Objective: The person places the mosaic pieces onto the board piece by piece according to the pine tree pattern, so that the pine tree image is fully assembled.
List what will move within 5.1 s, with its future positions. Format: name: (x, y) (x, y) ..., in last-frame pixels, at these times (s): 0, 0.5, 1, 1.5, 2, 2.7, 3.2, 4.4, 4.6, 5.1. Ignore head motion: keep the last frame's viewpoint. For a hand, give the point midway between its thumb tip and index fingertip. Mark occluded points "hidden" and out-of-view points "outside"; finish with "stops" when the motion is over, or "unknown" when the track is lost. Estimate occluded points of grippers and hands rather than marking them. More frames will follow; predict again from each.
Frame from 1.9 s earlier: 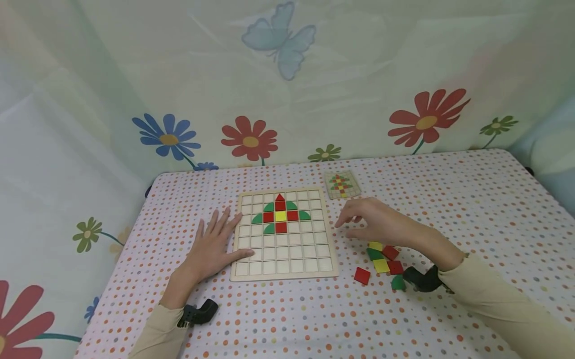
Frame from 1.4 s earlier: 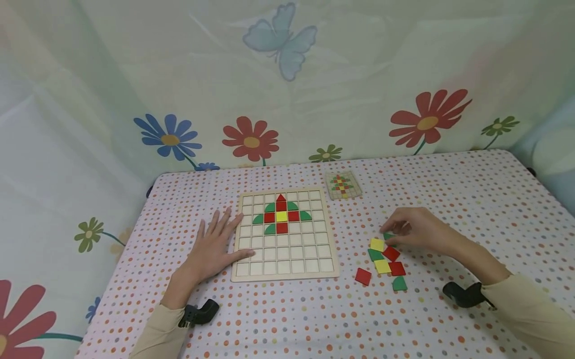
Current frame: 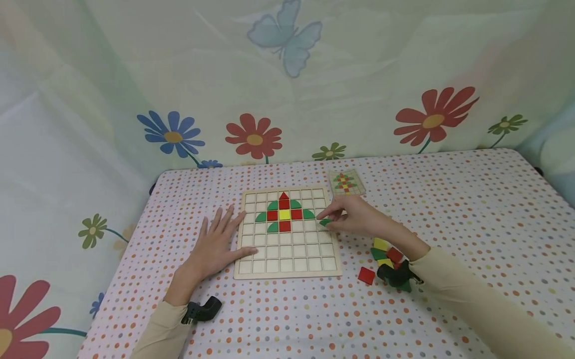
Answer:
green quarter-circle tile: (325, 221) (300, 222) (297, 225) stops
right hand: (336, 225) (310, 225) (305, 225) (305, 224) (306, 223) (335, 238) (381, 262) stops

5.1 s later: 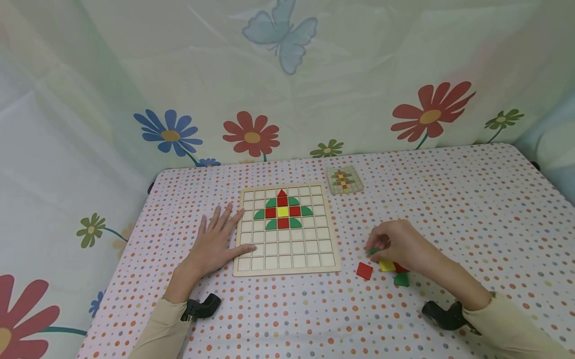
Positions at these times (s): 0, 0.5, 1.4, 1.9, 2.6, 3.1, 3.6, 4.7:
green quarter-circle tile: (374, 251) (317, 229) (256, 237) stops
right hand: (381, 258) (328, 233) (266, 235) (268, 237) (268, 237) (290, 245) (367, 279) (373, 278)

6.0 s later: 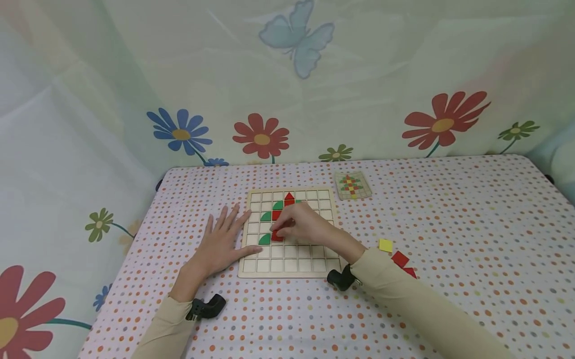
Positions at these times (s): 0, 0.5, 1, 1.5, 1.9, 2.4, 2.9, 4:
right hand: (287, 233) (285, 236) (285, 235) (284, 238) (285, 238) (345, 249) (392, 249) (388, 247)

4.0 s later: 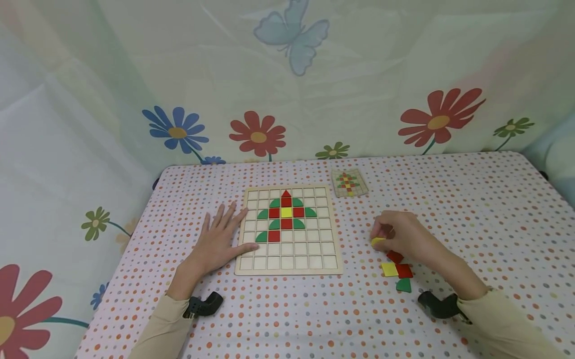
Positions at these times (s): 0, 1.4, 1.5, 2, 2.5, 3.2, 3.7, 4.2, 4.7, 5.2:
yellow square tile: (378, 240) (286, 236) stops
red square tile: (395, 257) (395, 257) (395, 257) (395, 257) (395, 257) (395, 257) (394, 252) (393, 251) (390, 250) (340, 230)
right hand: (384, 244) (295, 234) (295, 234) (295, 235) (302, 242) (385, 257) (401, 253) (404, 253) (399, 254) (350, 234)

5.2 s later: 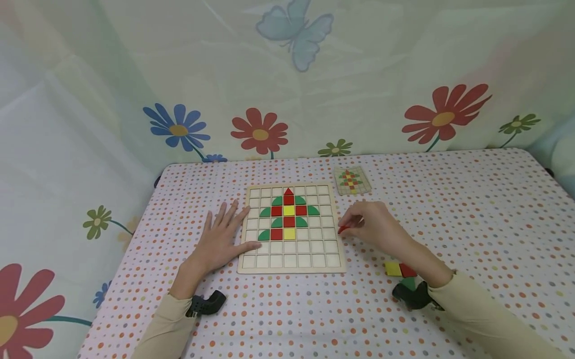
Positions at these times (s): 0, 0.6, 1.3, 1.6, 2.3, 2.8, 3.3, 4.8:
red square tile: (343, 228) (302, 232) stops
right hand: (354, 232) (314, 231) (313, 230) (313, 231) (312, 232) (313, 232) (347, 247) (421, 295)

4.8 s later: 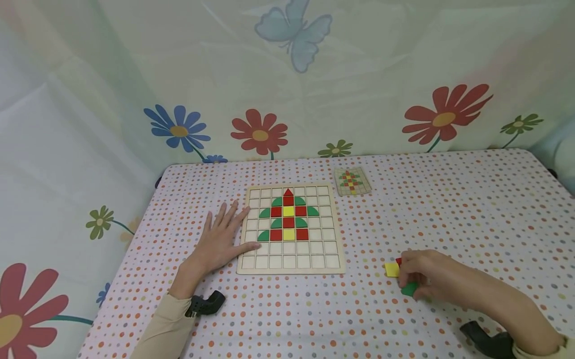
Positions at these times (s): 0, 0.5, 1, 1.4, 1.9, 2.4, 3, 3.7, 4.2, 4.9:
green quarter-circle tile: (410, 288) (381, 261) (326, 232) (315, 235) stops
red square tile: (400, 261) (400, 261) (400, 261) (400, 261) (400, 261) (400, 261) (402, 262) (403, 263) (404, 263) (338, 236)
right hand: (421, 297) (386, 272) (335, 238) (323, 234) (323, 234) (323, 232) (348, 246) (411, 269) (413, 269) (349, 241)

